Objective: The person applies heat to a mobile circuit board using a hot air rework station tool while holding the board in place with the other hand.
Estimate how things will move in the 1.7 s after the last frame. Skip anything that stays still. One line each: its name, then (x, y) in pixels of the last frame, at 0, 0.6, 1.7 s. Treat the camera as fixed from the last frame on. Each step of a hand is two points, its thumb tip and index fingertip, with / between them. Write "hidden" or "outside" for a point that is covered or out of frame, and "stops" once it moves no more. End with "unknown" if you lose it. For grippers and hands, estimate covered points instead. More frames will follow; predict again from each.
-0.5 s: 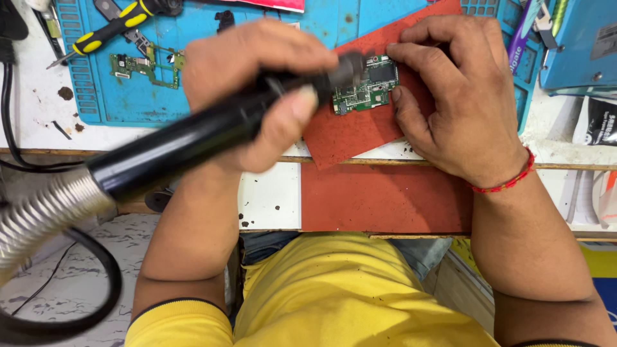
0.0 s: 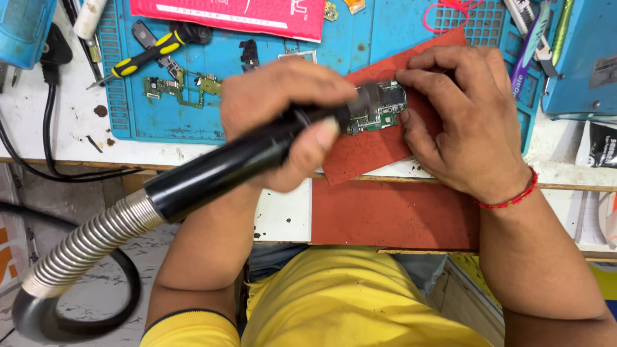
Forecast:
black hot air rework gun: (253, 155) (243, 146) (231, 133)
left hand: (336, 136)/(343, 101) (322, 149)/(337, 121) (304, 112)/(315, 76)

